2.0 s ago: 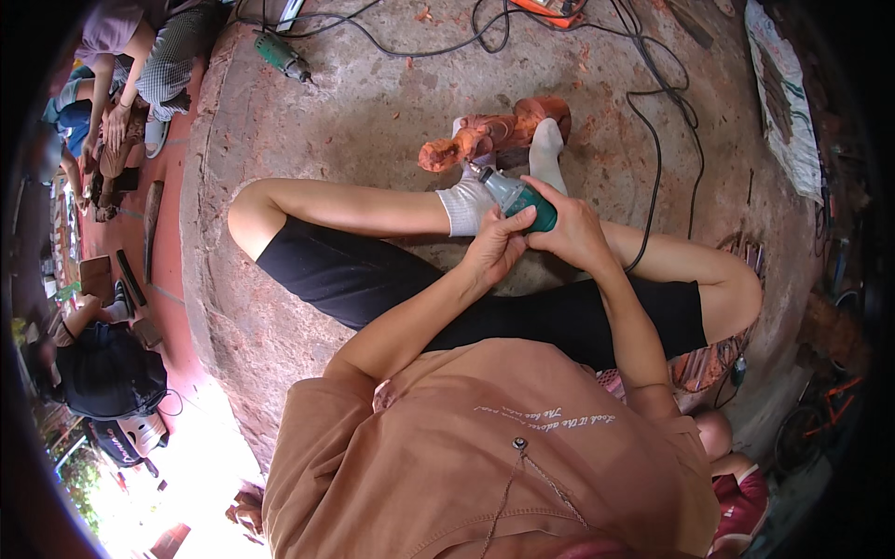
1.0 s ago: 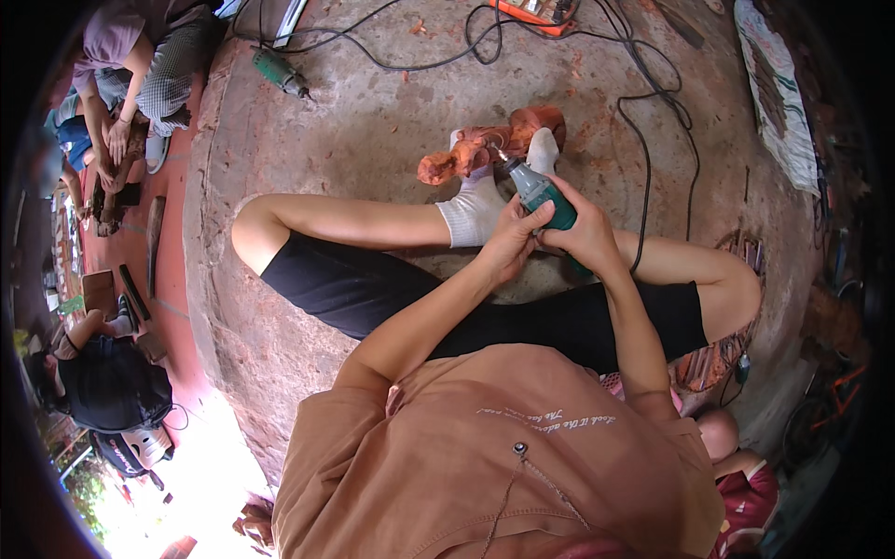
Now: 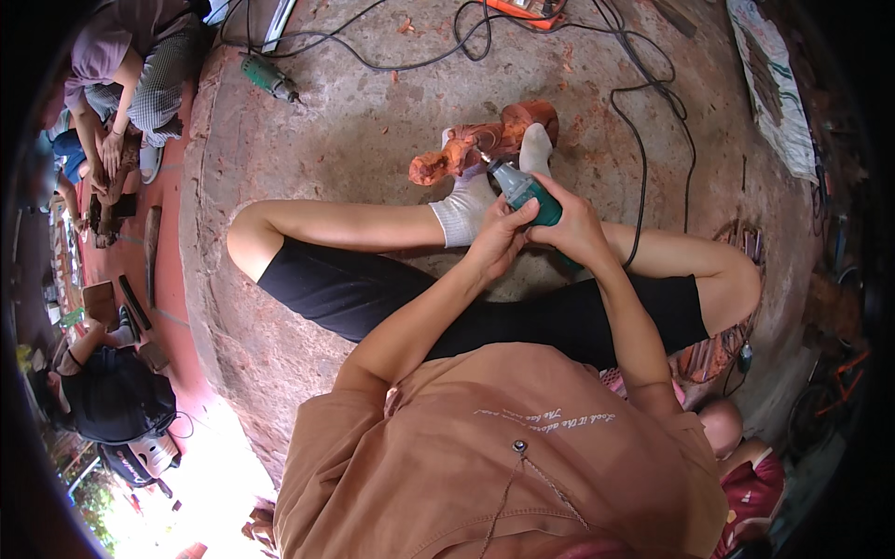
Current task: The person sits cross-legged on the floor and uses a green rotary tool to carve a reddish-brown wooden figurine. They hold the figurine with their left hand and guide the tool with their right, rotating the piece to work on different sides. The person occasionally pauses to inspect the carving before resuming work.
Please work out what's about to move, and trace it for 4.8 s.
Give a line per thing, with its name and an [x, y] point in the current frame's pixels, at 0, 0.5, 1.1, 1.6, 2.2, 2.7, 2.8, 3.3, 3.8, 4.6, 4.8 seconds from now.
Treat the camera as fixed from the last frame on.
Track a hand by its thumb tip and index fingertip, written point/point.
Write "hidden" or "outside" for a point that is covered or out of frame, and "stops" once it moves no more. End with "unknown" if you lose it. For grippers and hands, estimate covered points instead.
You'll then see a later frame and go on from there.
green rotary tool: [536, 204] [529, 203] [533, 201] [536, 196] [551, 195] [559, 196] [561, 199] [548, 208] [542, 208] [527, 209] [525, 209]
reddish-brown wooden figurine: [482, 143] [482, 143] [482, 143] [482, 143] [482, 143] [491, 140] [486, 136] [462, 137] stops
left hand: [532, 199]/[531, 187] [526, 198]/[526, 188] [529, 197]/[531, 186] [535, 191]/[535, 182] [445, 166]/[414, 152] [456, 151]/[440, 149] [455, 153]/[436, 138] [414, 143]/[402, 124] [491, 205]/[484, 194] [523, 202]/[531, 188] [520, 200]/[530, 189]
right hand: [529, 231]/[531, 172] [526, 232]/[525, 173] [528, 230]/[531, 171] [533, 224]/[537, 167] [540, 218]/[545, 166] [547, 219]/[554, 166] [548, 220]/[556, 167] [540, 233]/[540, 176] [535, 235]/[535, 172] [523, 241]/[528, 174] [520, 239]/[527, 173]

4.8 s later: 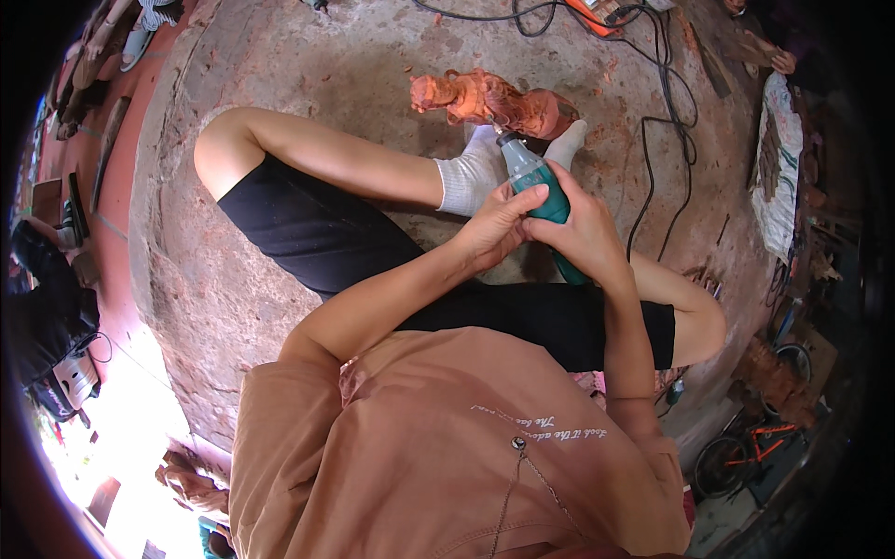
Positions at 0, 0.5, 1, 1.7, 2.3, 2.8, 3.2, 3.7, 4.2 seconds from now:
left hand: [543, 186]/[547, 177] [538, 183]/[544, 178] [538, 182]/[542, 175] [540, 182]/[543, 176] [555, 200]/[551, 184] [545, 193]/[543, 185] [542, 192]/[542, 187] [540, 191]/[540, 180] [536, 187]/[536, 178]
right hand: [531, 225]/[552, 162] [528, 223]/[548, 162] [527, 220]/[545, 161] [528, 220]/[548, 160] [526, 224]/[564, 163] [523, 224]/[554, 166] [520, 225]/[550, 168] [518, 219]/[553, 164] [514, 216]/[549, 162]

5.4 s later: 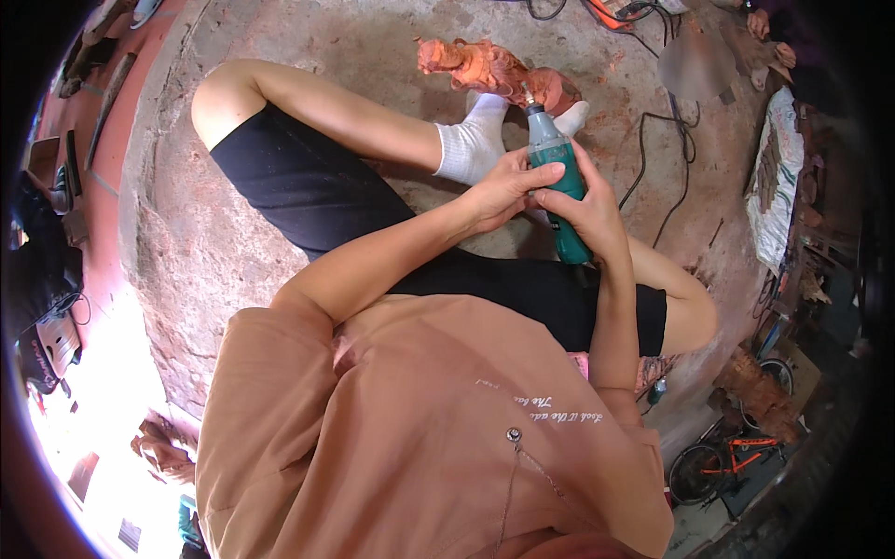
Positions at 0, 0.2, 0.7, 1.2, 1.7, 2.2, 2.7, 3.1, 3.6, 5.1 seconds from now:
green rotary tool: [557, 176] [549, 169] [543, 165] [542, 163] [542, 164] [539, 160] [542, 165] [541, 163] [538, 160] [532, 166]
left hand: [559, 163]/[561, 156] [549, 157]/[553, 151] [538, 148]/[548, 148] [535, 149]/[547, 149] [536, 149]/[547, 149] [533, 145]/[544, 147] [536, 150]/[546, 148] [534, 148]/[545, 147] [533, 147]/[544, 148] [528, 152]/[536, 151]
right hand: [541, 193]/[561, 141] [537, 190]/[554, 135] [530, 185]/[549, 131] [530, 185]/[547, 132] [530, 186]/[546, 131] [528, 182]/[544, 129] [529, 186]/[546, 132] [528, 183]/[543, 130] [526, 183]/[542, 129] [520, 186]/[537, 133]

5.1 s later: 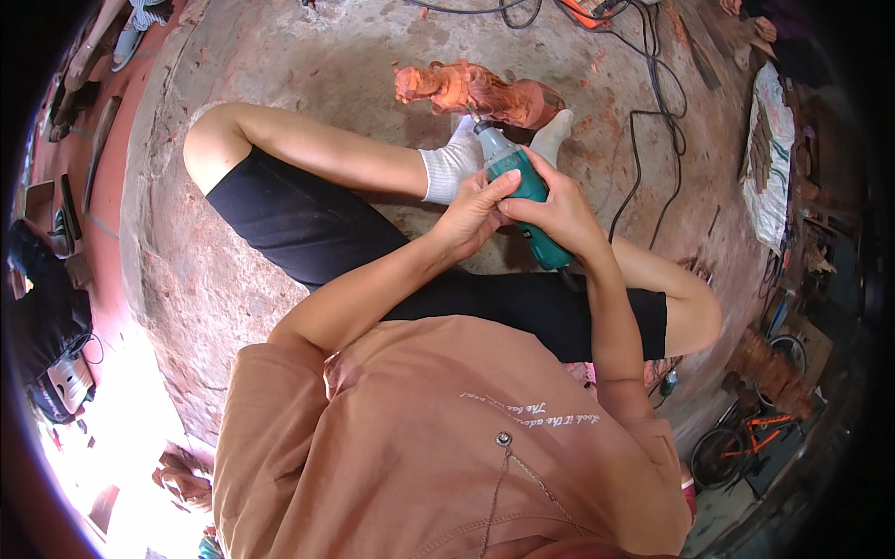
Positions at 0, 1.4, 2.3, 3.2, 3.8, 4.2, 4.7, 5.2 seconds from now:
green rotary tool: [519, 184] [519, 184] [516, 184] [585, 185] [603, 190] [599, 187] [568, 198] [566, 219]
reddish-brown wooden figurine: [478, 92] [478, 92] [478, 92] [478, 92] [490, 96] [485, 87] [484, 100] [508, 101]
left hand: [514, 172]/[523, 168] [516, 173]/[521, 168] [514, 172]/[519, 168] [441, 120]/[438, 109] [435, 71]/[417, 78] [433, 53]/[422, 63] [464, 47]/[442, 43] [520, 13]/[494, 16]
right hand: [509, 206]/[522, 149] [508, 210]/[524, 152] [506, 209]/[521, 152] [578, 187]/[579, 162] [603, 181]/[599, 167] [598, 179]/[596, 163] [558, 205]/[564, 165] [556, 229]/[562, 188]

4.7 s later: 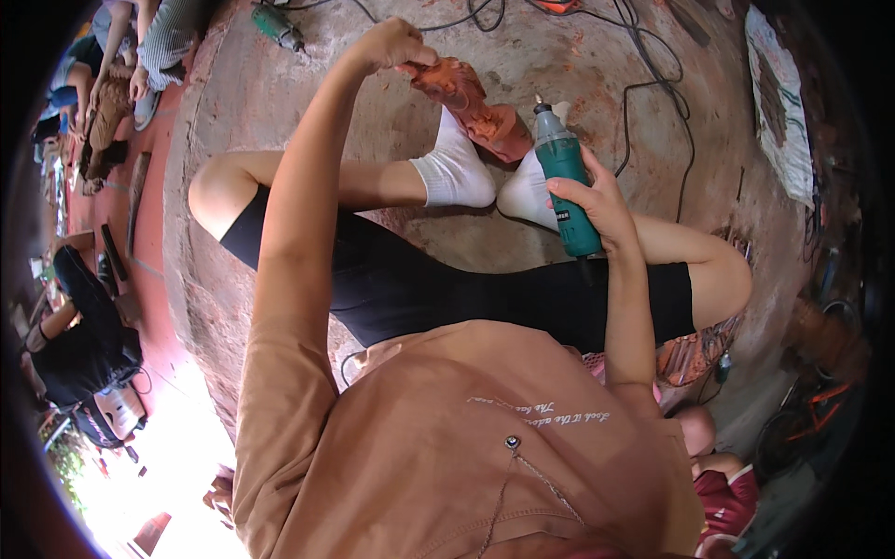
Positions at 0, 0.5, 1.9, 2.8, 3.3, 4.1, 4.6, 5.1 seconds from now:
green rotary tool: [564, 177] [567, 199] [562, 198] stops
reddish-brown wooden figurine: [468, 103] [490, 99] [483, 87] stops
left hand: [437, 60]/[419, 61] [474, 15]/[456, 24] [563, 190]/[567, 193] [561, 180]/[570, 185] stops
right hand: [552, 185]/[555, 147] [555, 210]/[560, 170] stops

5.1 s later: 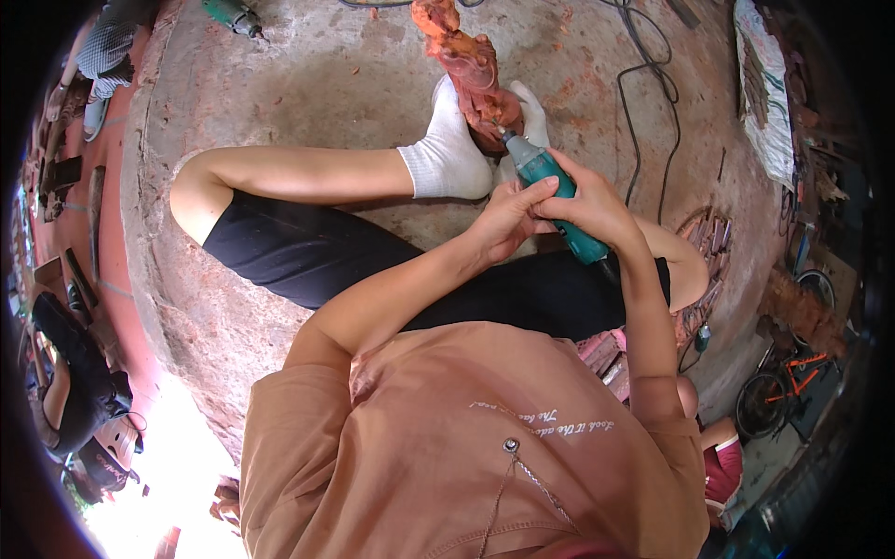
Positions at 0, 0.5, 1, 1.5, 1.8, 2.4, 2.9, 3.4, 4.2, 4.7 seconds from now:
green rotary tool: [550, 189] [548, 190] [545, 189] [573, 206] [568, 205] [564, 217] [550, 217] [528, 220] [527, 214] [525, 213]
reddish-brown wooden figurine: [473, 71] [473, 71] [473, 71] [473, 71] [471, 79] [474, 93] [460, 89] stops
left hand: [552, 179]/[558, 181] [550, 177]/[557, 182] [552, 180]/[551, 183] [479, 100]/[420, 82] [461, 8]/outside [447, 50]/[458, 13] [423, 30]/outside [510, 199]/[508, 207] [518, 189]/[523, 209] [516, 186]/[520, 208]
right hand: [545, 208]/[551, 153] [543, 207]/[550, 153] [541, 207]/[546, 154] [560, 216]/[564, 177] [555, 215]/[562, 174] [553, 232]/[567, 179] [540, 234]/[548, 182] [516, 231]/[517, 183] [514, 220]/[511, 186] [512, 218]/[510, 187]

